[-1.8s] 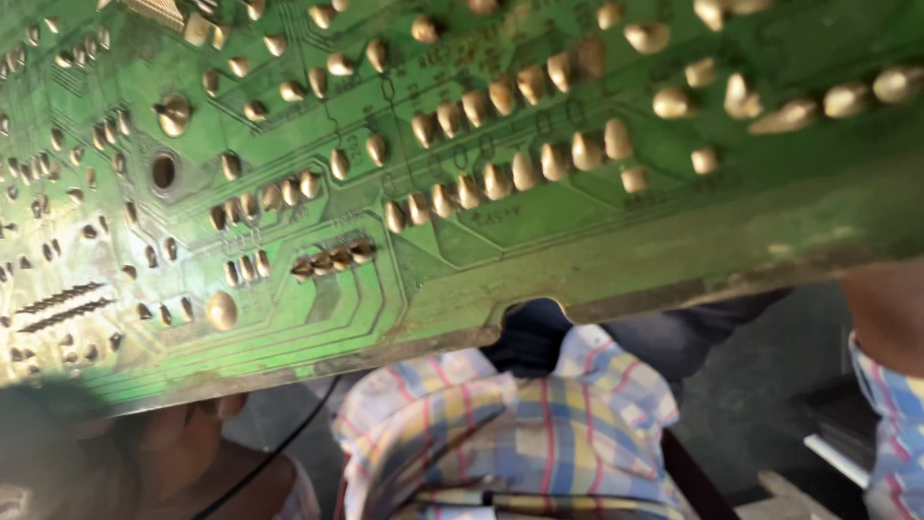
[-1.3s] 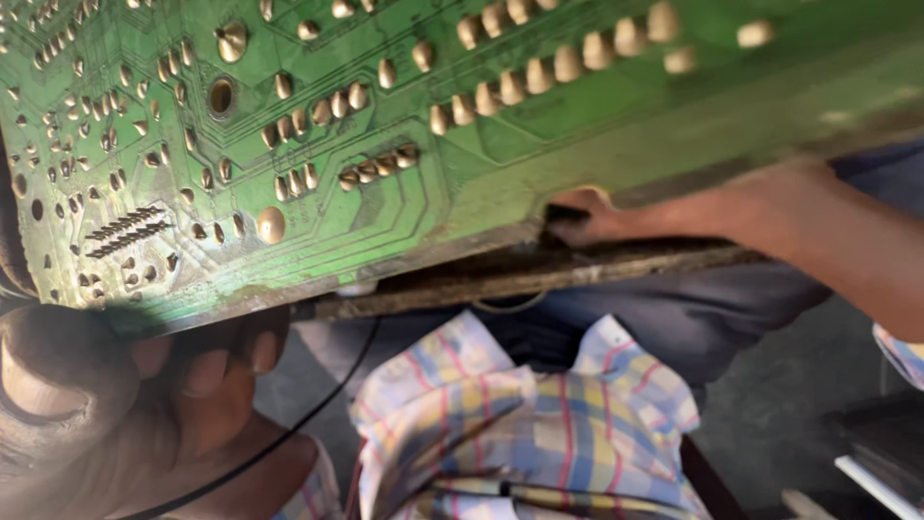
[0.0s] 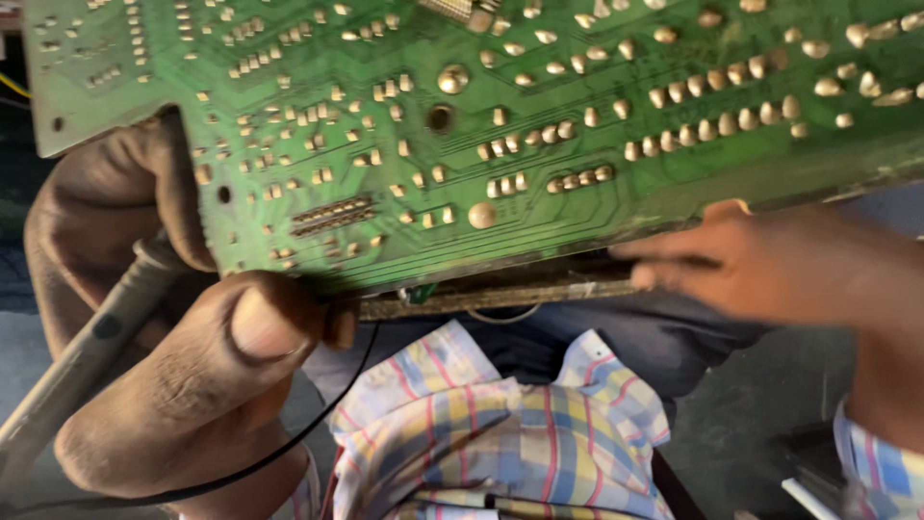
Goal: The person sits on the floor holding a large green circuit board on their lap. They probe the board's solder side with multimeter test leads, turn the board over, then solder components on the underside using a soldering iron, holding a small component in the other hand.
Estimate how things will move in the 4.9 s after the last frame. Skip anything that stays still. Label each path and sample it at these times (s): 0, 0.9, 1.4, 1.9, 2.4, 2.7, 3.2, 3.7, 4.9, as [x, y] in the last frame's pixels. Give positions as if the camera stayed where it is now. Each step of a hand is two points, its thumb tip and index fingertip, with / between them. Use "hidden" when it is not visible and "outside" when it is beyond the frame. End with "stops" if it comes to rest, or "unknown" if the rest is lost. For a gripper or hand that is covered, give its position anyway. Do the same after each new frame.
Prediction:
large green circuit board: [476, 108] [383, 44] hidden hidden hidden hidden hidden hidden hidden
black multimeter test probe: [94, 344] [33, 399] [183, 353] [267, 329] [316, 358] [440, 371] [411, 366] [382, 339] [373, 321]
small blue-handled blade: hidden [702, 223] outside [821, 132] [682, 276] [610, 276] [576, 267] [542, 239] [510, 291]
left hand: [309, 306]/[256, 242] [334, 291]/[226, 294] [400, 237]/[316, 233] [442, 217]/[364, 247] [484, 278]/[420, 281] [547, 347]/[527, 321] [516, 330]/[515, 311] [482, 297]/[484, 292] [475, 248]/[499, 239]
right hand: [647, 276]/[646, 236] [687, 226]/[715, 212] outside unknown

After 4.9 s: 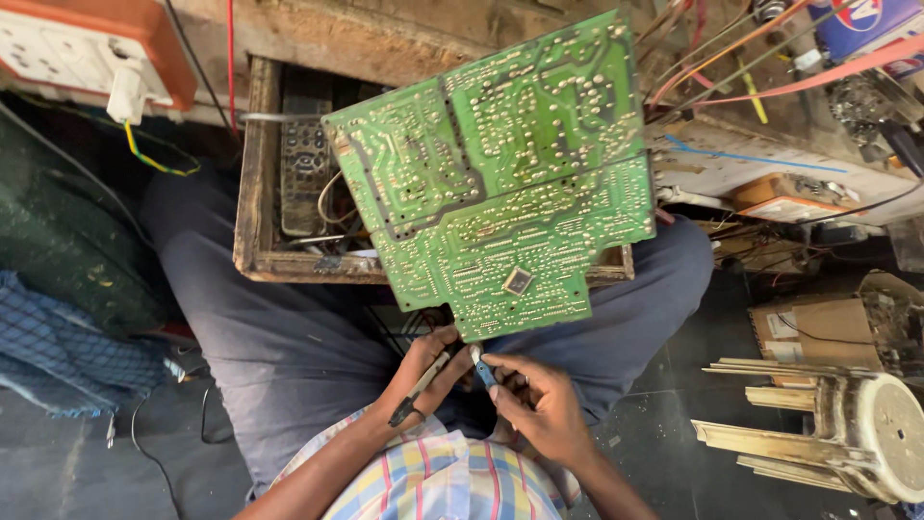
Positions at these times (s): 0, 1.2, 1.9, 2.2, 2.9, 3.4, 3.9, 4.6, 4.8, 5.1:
black multimeter test probe: [423, 383] [472, 364] [469, 358] [465, 359] [468, 358] [463, 362] stops
small blue-handled blade: [484, 371] [648, 251] hidden hidden hidden [623, 248] [613, 251] hidden hidden hidden
left hand: [474, 351]/[480, 349] [535, 328]/[575, 326] [531, 323]/[562, 322] [530, 323]/[560, 322] [529, 324]/[559, 323] stops
right hand: [496, 390]/[488, 355] [647, 259]/[662, 251] [618, 255]/[631, 247] [611, 258]/[621, 252] stops

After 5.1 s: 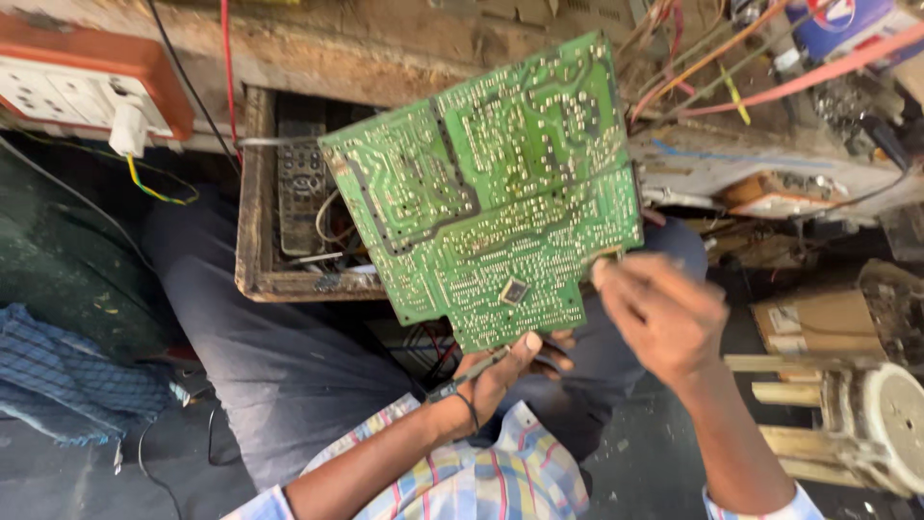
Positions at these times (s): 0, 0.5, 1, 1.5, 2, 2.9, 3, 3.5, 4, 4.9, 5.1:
right hand: [608, 268]/[612, 257] [608, 269]/[611, 257] [608, 265]/[614, 259] [606, 272]/[609, 257] [601, 274]/[604, 262] [598, 277]/[600, 268] stops

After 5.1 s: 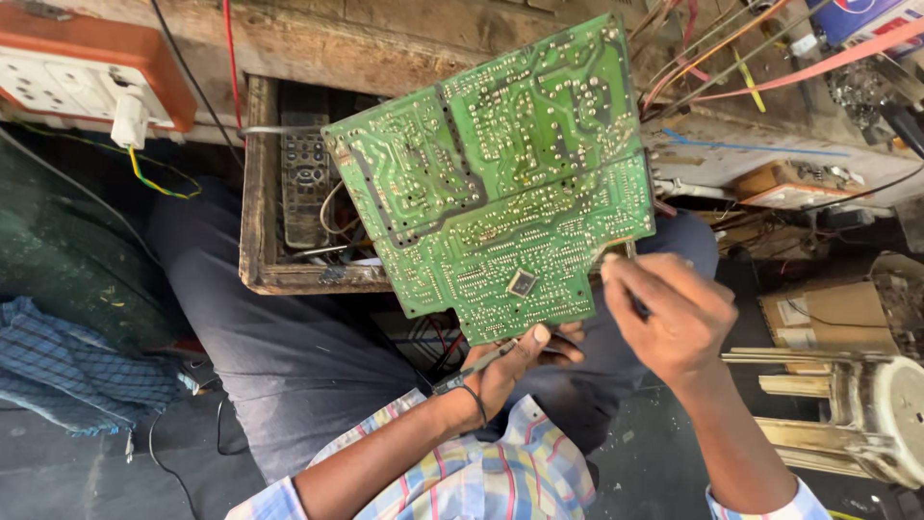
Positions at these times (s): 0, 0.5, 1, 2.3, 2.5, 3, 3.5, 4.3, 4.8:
right hand: [611, 266]/[615, 258] [608, 264]/[614, 256] [615, 256]/[621, 246] [619, 252]/[626, 248] [620, 249]/[629, 245] [615, 250]/[625, 244] [613, 253]/[623, 243] [612, 259]/[618, 250] [635, 246]/[642, 245]

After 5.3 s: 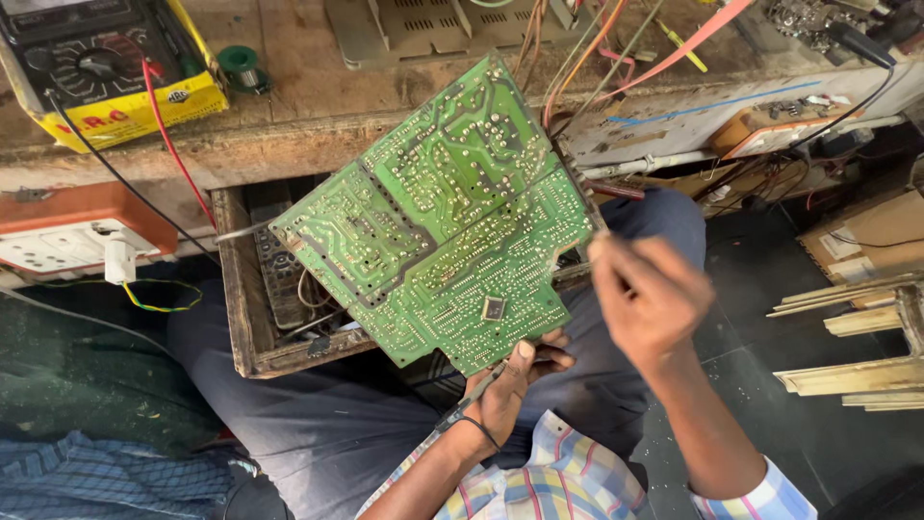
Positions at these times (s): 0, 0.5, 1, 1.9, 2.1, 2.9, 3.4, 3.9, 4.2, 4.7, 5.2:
large green circuit board: [440, 228] [446, 232] [447, 233] [452, 237] [452, 237] [457, 238] stops
small blue-handled blade: hidden [614, 209] [611, 187] [563, 145] [560, 141] [564, 145] [563, 144] [568, 146] [589, 134] [568, 144] [568, 144]
right hand: [605, 241]/[610, 233] [625, 218]/[629, 198] [622, 198]/[634, 179] [577, 167]/[565, 156] [585, 163]/[562, 151] [593, 165]/[562, 153] [595, 161]/[565, 150] [589, 164]/[570, 155] [609, 151]/[590, 138] [576, 163]/[570, 150] [582, 167]/[571, 154]

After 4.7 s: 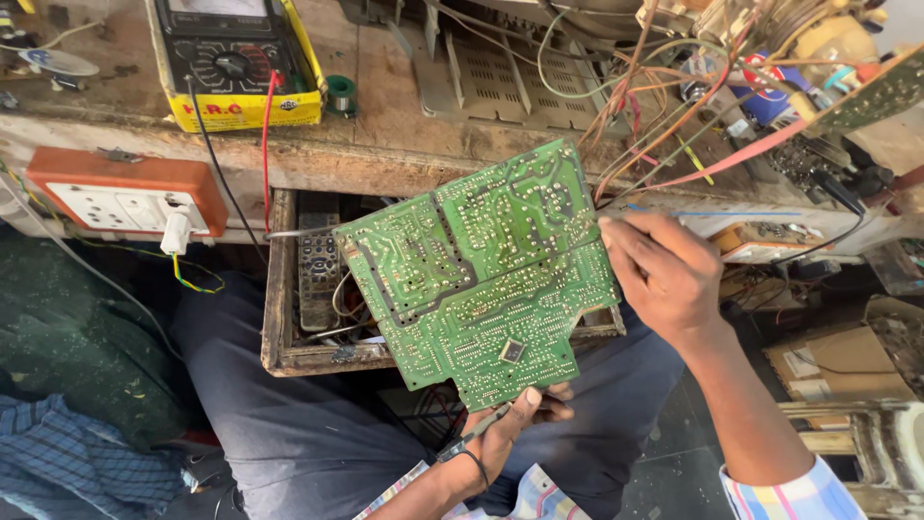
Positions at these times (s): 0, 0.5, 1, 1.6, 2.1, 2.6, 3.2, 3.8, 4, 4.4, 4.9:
right hand: [611, 231]/[610, 219] [614, 236]/[610, 223] [612, 236]/[609, 220] [629, 231]/[623, 216] [610, 236]/[610, 222] [609, 243]/[606, 232] [607, 248]/[606, 236] [598, 262]/[600, 252] [594, 263]/[597, 256] [594, 264]/[596, 253] [592, 260]/[596, 261]

